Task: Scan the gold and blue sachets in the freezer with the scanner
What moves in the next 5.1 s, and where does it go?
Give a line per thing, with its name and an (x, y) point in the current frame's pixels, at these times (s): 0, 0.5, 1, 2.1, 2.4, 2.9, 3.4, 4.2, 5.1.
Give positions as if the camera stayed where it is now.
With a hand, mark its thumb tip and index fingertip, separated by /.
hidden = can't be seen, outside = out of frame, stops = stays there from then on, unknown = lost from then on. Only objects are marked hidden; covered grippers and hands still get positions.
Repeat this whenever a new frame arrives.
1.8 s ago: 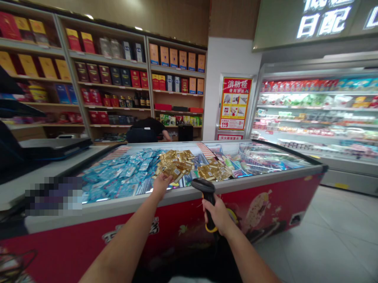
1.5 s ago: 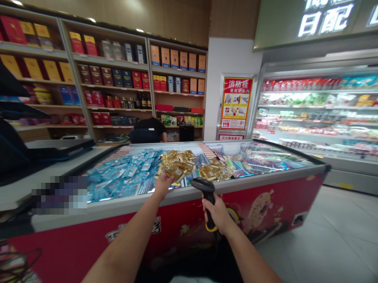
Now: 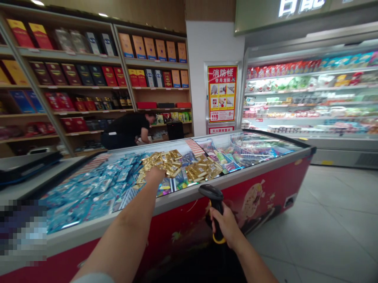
black and yellow barcode scanner: (216, 208) (210, 207) (204, 207) (175, 203) (176, 204) (178, 203) (180, 203) (214, 192) (201, 167)
gold foil sachet: hidden hidden hidden (160, 181) (160, 180) (162, 180) (165, 180) (200, 164) hidden
right hand: (211, 206)/(213, 210) (205, 207)/(207, 208) (198, 206)/(200, 209) (169, 203)/(175, 205) (170, 204)/(176, 206) (172, 204)/(178, 206) (175, 204)/(180, 204) (210, 191)/(211, 193) (200, 165)/(201, 168)

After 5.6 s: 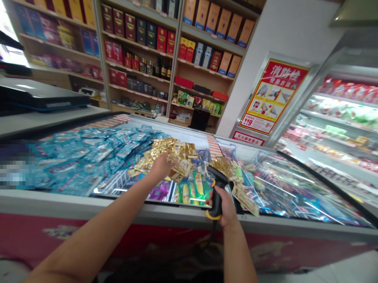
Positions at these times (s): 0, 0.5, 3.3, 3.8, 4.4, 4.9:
black and yellow barcode scanner: (217, 189) (212, 193) (205, 160) (205, 160) (206, 160) (209, 161)
gold foil sachet: hidden hidden (179, 138) (180, 138) (195, 146) hidden
left hand: (177, 163)/(170, 152) (180, 170)/(172, 159) (186, 149)/(182, 143) (187, 149)/(183, 145) (193, 157)/(194, 149) (184, 151)/(180, 149)
right hand: (216, 186)/(213, 190) (209, 189)/(208, 193) (204, 159)/(201, 163) (202, 162)/(202, 165) (204, 160)/(203, 164) (206, 159)/(206, 160)

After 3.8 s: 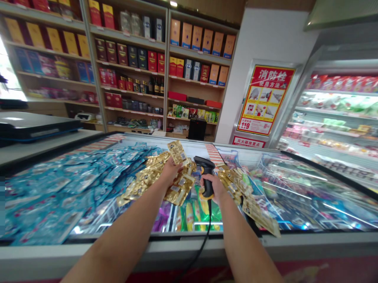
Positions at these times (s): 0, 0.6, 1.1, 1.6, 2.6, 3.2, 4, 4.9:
black and yellow barcode scanner: (207, 174) (208, 173) (211, 173) (207, 174) (205, 175) (205, 175) (206, 174) (216, 171)
gold foil sachet: (176, 152) (193, 158) hidden hidden hidden hidden hidden hidden
left hand: (185, 163)/(180, 159) (193, 171)/(193, 162) (182, 165)/(177, 163) (184, 171)/(178, 163) (172, 155)/(176, 154) (172, 156)/(176, 155) (176, 155)/(179, 155) unknown
right hand: (203, 175)/(203, 179) (205, 173)/(204, 178) (208, 172)/(208, 173) (204, 174)/(201, 173) (202, 176)/(199, 183) (202, 176)/(200, 180) (204, 173)/(198, 173) (213, 169)/(214, 170)

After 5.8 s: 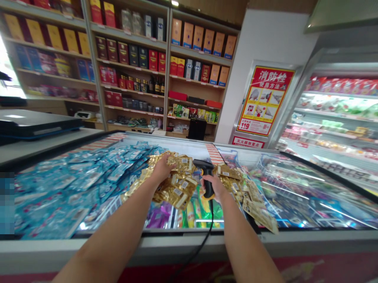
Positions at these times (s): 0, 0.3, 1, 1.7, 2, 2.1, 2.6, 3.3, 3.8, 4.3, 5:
black and yellow barcode scanner: (207, 176) (206, 176) (207, 177) (205, 177) (211, 173) (211, 173) (205, 176) (205, 176) (205, 176) (194, 168) (213, 168)
gold foil sachet: hidden hidden hidden hidden (187, 179) (186, 168) (179, 159) (179, 159) (186, 164) hidden hidden
left hand: (176, 166)/(172, 157) (176, 166)/(171, 158) (176, 165)/(172, 157) (184, 171)/(183, 167) (186, 184)/(186, 177) (182, 174)/(182, 169) (175, 159)/(174, 155) (175, 157)/(174, 154) (185, 163)/(187, 165) (180, 169)/(183, 163) (172, 168)/(172, 158)
right hand: (203, 177)/(203, 183) (203, 177)/(203, 183) (204, 177)/(203, 183) (202, 176)/(199, 176) (206, 172)/(206, 172) (207, 172)/(206, 172) (202, 177)/(200, 179) (202, 178)/(200, 181) (202, 177)/(199, 175) (192, 167)/(190, 167) (210, 166)/(210, 169)

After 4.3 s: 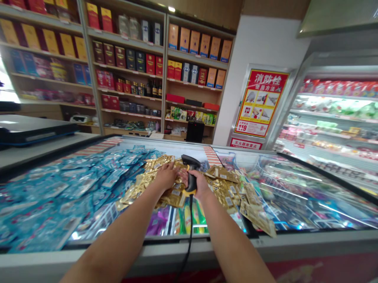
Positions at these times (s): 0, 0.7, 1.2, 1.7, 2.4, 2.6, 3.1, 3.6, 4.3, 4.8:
black and yellow barcode scanner: (191, 172) (210, 172) hidden hidden (194, 179) (196, 177) (203, 174) (202, 172) (201, 174) (199, 174)
gold foil sachet: hidden (173, 166) (176, 168) (172, 163) (171, 163) (172, 164) (181, 166) hidden hidden hidden
gold foil sachet: hidden hidden hidden hidden hidden hidden hidden (178, 174) (177, 163) (172, 166)
left hand: (177, 173)/(180, 167) (170, 172)/(169, 162) (174, 172)/(171, 168) (165, 163)/(165, 163) (165, 163)/(165, 163) (167, 165)/(166, 161) (176, 175)/(178, 173) (177, 175)/(178, 174) (171, 158)/(172, 158) (164, 161)/(158, 160)
right hand: (189, 171)/(187, 171) (208, 170)/(207, 172) unknown

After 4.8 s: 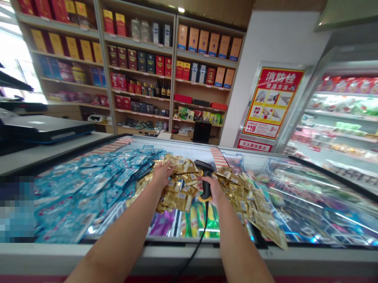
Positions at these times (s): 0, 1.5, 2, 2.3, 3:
gold foil sachet: (179, 167) (193, 177) hidden hidden hidden
left hand: (172, 162)/(166, 161) (192, 177)/(195, 176) (185, 176)/(188, 171) (187, 178)/(188, 172) (180, 175)/(182, 160)
right hand: (202, 177)/(200, 178) (208, 174)/(207, 175) (208, 174)/(208, 174) unknown

